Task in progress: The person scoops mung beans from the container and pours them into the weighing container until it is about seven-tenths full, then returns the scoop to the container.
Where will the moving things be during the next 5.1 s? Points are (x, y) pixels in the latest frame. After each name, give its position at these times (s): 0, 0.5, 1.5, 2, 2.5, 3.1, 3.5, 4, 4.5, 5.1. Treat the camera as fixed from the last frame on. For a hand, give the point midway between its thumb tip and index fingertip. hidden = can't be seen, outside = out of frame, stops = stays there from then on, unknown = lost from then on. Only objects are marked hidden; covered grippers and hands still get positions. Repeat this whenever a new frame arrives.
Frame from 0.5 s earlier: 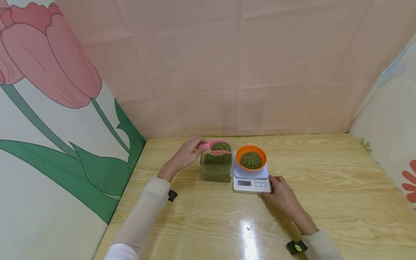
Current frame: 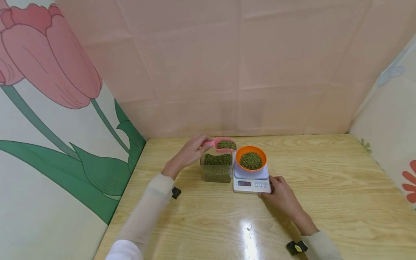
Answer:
pink plastic scoop: (223, 144) (231, 144) (238, 149) (238, 148) (236, 146) (233, 144) (229, 142) (219, 141) (210, 143) (207, 148)
left hand: (222, 144) (229, 144) (238, 146) (240, 145) (239, 143) (234, 139) (229, 140) (218, 140) (210, 141) (208, 146)

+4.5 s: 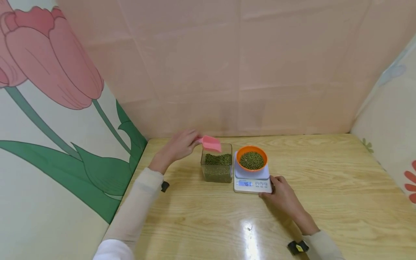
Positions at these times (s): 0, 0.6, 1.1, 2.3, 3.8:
pink plastic scoop: (211, 143) (207, 149) (210, 154) (217, 159) (218, 159)
left hand: (210, 141) (209, 146) (213, 151) (221, 158) (223, 160)

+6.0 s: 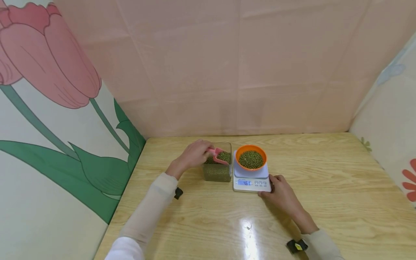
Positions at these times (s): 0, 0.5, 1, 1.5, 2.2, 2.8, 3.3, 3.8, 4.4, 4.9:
pink plastic scoop: (220, 156) (219, 155) (219, 154) (218, 154) (214, 151) (212, 149) (215, 144) (224, 141) (232, 142) (235, 143)
left hand: (223, 153) (220, 153) (219, 152) (217, 151) (213, 150) (211, 148) (214, 144) (223, 140) (230, 141) (234, 142)

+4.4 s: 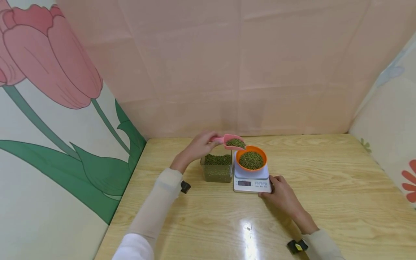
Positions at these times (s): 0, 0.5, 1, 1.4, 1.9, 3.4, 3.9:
pink plastic scoop: (233, 142) (236, 144) (238, 147) (237, 147) (237, 146) (211, 151) (211, 160)
left hand: (231, 142) (235, 142) (239, 144) (239, 144) (241, 142) (213, 148) (216, 155)

